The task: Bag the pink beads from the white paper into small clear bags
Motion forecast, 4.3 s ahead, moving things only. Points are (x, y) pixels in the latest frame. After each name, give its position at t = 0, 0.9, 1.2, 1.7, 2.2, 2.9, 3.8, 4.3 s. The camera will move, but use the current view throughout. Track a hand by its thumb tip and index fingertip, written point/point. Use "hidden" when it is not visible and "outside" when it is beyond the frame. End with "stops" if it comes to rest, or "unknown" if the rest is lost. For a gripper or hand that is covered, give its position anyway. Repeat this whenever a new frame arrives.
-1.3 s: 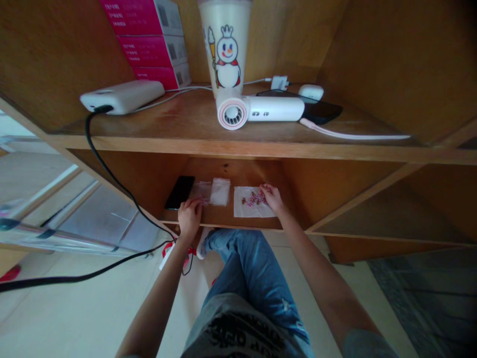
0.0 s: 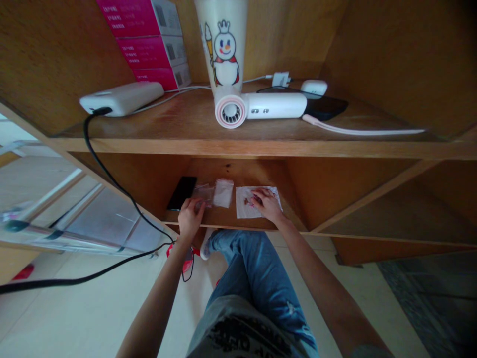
small clear zip bag: (203, 196) (206, 194) (240, 199) (246, 191) (246, 192) (251, 197) stops
left hand: (204, 204)/(202, 200) (198, 195)/(198, 194) (229, 193)/(228, 194) (247, 195)/(240, 189) (251, 197)/(252, 198) (247, 199)/(249, 199) (243, 196)/(242, 191) (240, 196)/(240, 190)
right hand: (252, 199)/(250, 193) (260, 195)/(256, 194) (256, 194)/(250, 194) (257, 196)/(255, 199) (254, 199)/(252, 202) (263, 198)/(262, 200) (262, 192)/(259, 198) (262, 191)/(257, 192)

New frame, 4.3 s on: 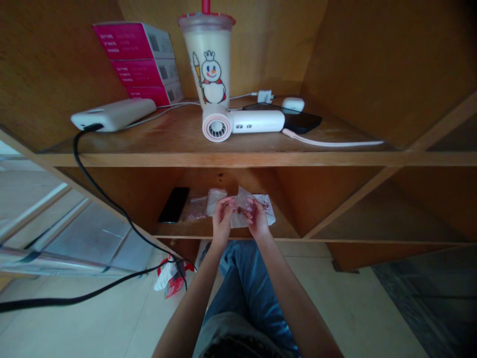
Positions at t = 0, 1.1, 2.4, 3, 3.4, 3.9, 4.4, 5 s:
small clear zip bag: (244, 203) (236, 206) (210, 194) (218, 196) (221, 194) hidden hidden hidden
left hand: (232, 205)/(232, 199) (228, 205)/(225, 199) (208, 205)/(208, 200) (215, 210)/(213, 206) (231, 196)/(222, 181) (229, 197)/(223, 188) (229, 198)/(223, 190) (226, 195)/(222, 185)
right hand: (254, 200)/(249, 200) (245, 204)/(246, 211) (256, 192)/(259, 201) (253, 194)/(253, 202) (252, 194)/(252, 202) (256, 193)/(255, 201) (258, 192)/(256, 201) (251, 197)/(250, 200)

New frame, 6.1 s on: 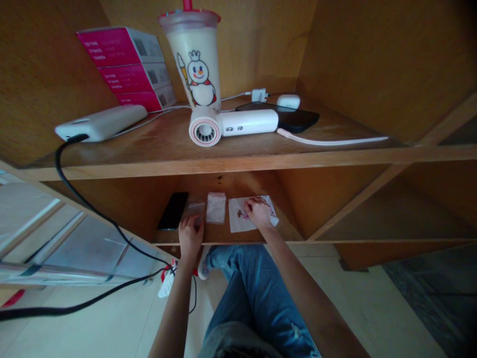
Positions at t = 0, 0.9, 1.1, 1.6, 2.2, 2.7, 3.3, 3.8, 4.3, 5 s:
small clear zip bag: (195, 211) (229, 204) (244, 202) (241, 205) stops
left hand: (201, 221)/(200, 217) (218, 208)/(218, 208) (234, 201)/(234, 201) (228, 200)/(228, 197) (239, 203)/(239, 202) (242, 204)/(242, 201) (241, 204)/(242, 203) (242, 205)/(244, 204) (242, 207)/(244, 206) (237, 204)/(239, 202)
right hand: (248, 203)/(247, 205) (248, 202)/(248, 204) (255, 197)/(251, 200) (253, 200)/(250, 203) (249, 201)/(247, 203) (247, 205)/(243, 205) (246, 206)/(242, 208) (247, 204)/(244, 206) stops

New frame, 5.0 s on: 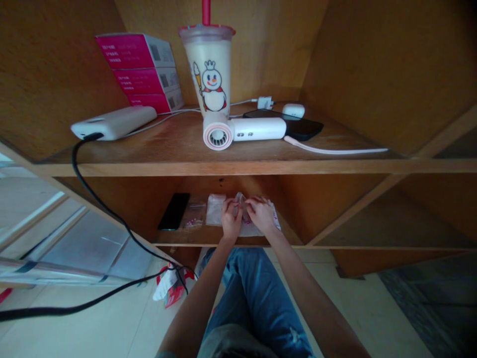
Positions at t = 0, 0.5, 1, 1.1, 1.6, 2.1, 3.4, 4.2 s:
small clear zip bag: (241, 207) (237, 201) (238, 203) (238, 204) (234, 207) (216, 198) (215, 207) (216, 205)
left hand: (239, 207)/(241, 205) (233, 204)/(232, 197) (224, 202)/(224, 194) (225, 203)/(227, 198) (229, 205)/(226, 197) (211, 207)/(211, 201) (216, 218)/(209, 213) (223, 210)/(210, 201)
right hand: (249, 205)/(244, 205) (247, 198)/(247, 207) (249, 201)/(245, 198) (248, 202)/(244, 199) (244, 205)/(243, 208) (253, 199)/(255, 210) (251, 210)/(251, 207) (246, 209)/(248, 201)

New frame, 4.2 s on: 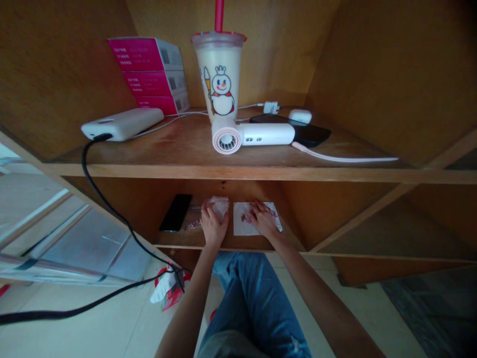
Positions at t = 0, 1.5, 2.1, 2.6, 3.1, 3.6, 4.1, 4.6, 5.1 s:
small clear zip bag: (194, 219) (194, 219) (194, 219) (194, 219) (196, 215) (191, 214) (224, 226) (232, 225) (243, 230)
white and pink handheld fan: (253, 136) (275, 124) (272, 115) (270, 114) (274, 114) stops
left hand: (226, 213)/(214, 203) (229, 216)/(220, 205) (228, 216)/(220, 205) (230, 216)/(220, 205) (197, 219)/(195, 215) (196, 220)/(196, 218) unknown
right hand: (249, 213)/(251, 204) (276, 129)/(269, 119) (274, 116)/(283, 112) (269, 117)/(273, 102) (277, 223)/(270, 214) (248, 240)/(243, 231) (237, 222)/(234, 224) (244, 230)/(242, 235) (242, 233)/(243, 240)

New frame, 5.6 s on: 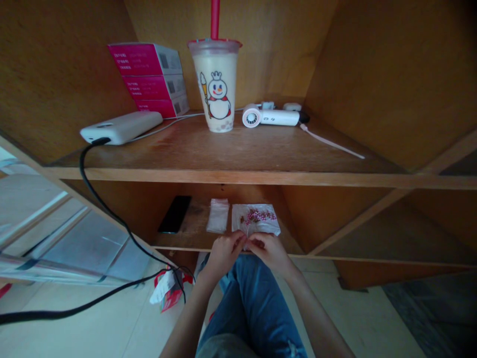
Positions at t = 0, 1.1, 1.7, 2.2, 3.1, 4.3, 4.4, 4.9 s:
small clear zip bag: (245, 233) (244, 228) (247, 238) (237, 233) (238, 227) (230, 247) (230, 247) (229, 243)
left hand: (244, 240)/(246, 243) (246, 241)/(246, 245) (235, 241)/(233, 237) (222, 237)/(224, 233) (228, 234)/(229, 235) (223, 245)/(223, 231) (222, 246)/(222, 232) (219, 241)/(217, 231)
right hand: (248, 243)/(245, 248) (248, 234)/(243, 225) (259, 231)/(247, 232) (247, 226)/(238, 226) (244, 225)/(238, 226) (239, 240)/(241, 255) (240, 240)/(241, 255) (243, 234)/(246, 246)

